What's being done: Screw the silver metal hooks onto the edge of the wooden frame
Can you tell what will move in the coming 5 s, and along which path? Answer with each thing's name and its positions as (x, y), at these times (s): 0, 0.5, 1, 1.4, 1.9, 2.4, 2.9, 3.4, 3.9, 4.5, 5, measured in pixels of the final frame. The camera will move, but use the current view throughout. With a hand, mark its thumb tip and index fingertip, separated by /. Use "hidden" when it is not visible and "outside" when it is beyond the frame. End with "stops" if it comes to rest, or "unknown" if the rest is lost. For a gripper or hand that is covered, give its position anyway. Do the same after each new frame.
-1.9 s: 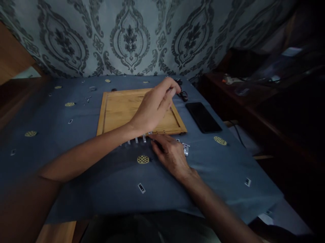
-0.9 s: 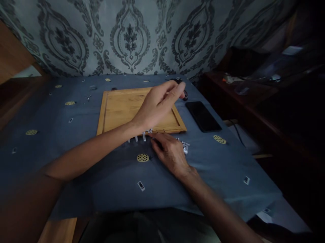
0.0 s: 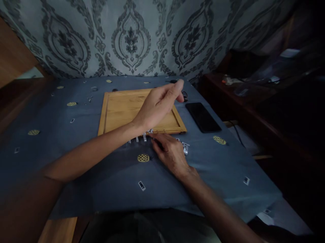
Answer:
left hand: (184, 78)/(179, 103) (175, 68)/(173, 99) (181, 71)/(173, 100) (176, 75)/(173, 100) (177, 75)/(173, 98) (177, 89)/(175, 97) (177, 71)/(172, 99) (181, 86)/(177, 101) (182, 73)/(175, 102) (184, 73)/(175, 101) (183, 92)/(179, 104)

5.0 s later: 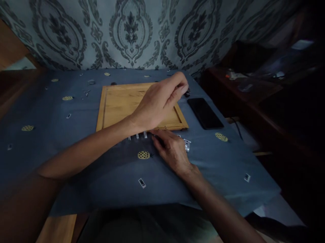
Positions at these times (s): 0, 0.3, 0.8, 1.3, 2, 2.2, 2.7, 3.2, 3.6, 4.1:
yellow and black screwdriver: (153, 123) (153, 124) (153, 124) (153, 121) (150, 118) (152, 118) (153, 118) (154, 118) (154, 118) (151, 102)
left hand: (191, 85)/(185, 98) (191, 70)/(181, 101) (188, 81)/(183, 99) (201, 61)/(184, 96) (181, 60)/(182, 87) (180, 63)/(180, 88) (191, 65)/(179, 95) (197, 73)/(185, 102) (195, 76)/(181, 99) (177, 26)/(183, 73)

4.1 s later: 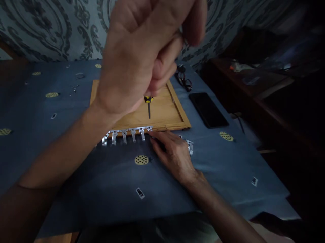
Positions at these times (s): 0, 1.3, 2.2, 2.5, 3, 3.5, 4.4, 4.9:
yellow and black screwdriver: (149, 101) (147, 119) (141, 108) (149, 107) (151, 113) (154, 113) (160, 114) (157, 113)
left hand: outside/(194, 59) (205, 55)/(185, 92) unknown

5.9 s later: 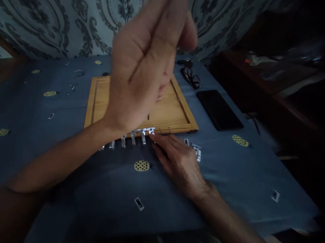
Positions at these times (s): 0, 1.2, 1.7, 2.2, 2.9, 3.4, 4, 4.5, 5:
right hand: (156, 144)/(147, 137) (157, 144)/(147, 137) (156, 144)/(147, 138) (156, 143)/(147, 137) (155, 144)/(146, 137) (155, 145)/(150, 134) (166, 139)/(166, 131) (153, 174)/(149, 167) (152, 186)/(156, 184)

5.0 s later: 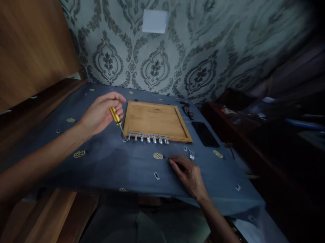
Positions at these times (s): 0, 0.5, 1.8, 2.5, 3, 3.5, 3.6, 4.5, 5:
yellow and black screwdriver: (118, 120) (121, 141) (119, 127) stops
silver metal hook: (192, 155) (192, 155) (194, 155) (192, 148) (163, 135) (137, 133) (139, 134) (160, 140) (171, 143)
left hand: (122, 106)/(126, 104) (127, 125)/(125, 125) (115, 122)/(116, 122) (116, 123)/(116, 123) (130, 124)/(135, 121) (119, 100)/(117, 98) (117, 100)/(116, 97) (120, 91)/(119, 93) (159, 121)/(159, 122)
right hand: (171, 161)/(170, 165) (174, 159)/(172, 161) (193, 159)/(196, 155) (192, 147)/(192, 147) (167, 139)/(166, 137) (142, 134)/(137, 130) (140, 138)/(135, 134) (140, 139)/(132, 139) (171, 143)/(169, 140)

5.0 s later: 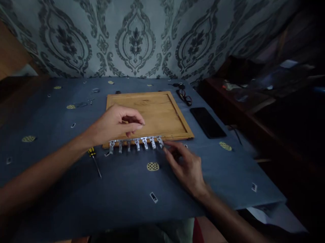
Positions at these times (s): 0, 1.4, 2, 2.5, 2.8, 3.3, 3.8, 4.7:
silver metal hook: (164, 148) (163, 135) (162, 137) (164, 146) stops
left hand: (142, 126)/(142, 126) (167, 129)/(164, 134) (161, 130)/(163, 135) (159, 129)/(161, 135) (156, 132)/(159, 138) (157, 134)/(159, 140) stops
right hand: (165, 149)/(161, 145) (164, 135)/(162, 135) (164, 136)/(161, 138) (163, 147)/(166, 148) (162, 148)/(163, 149) stops

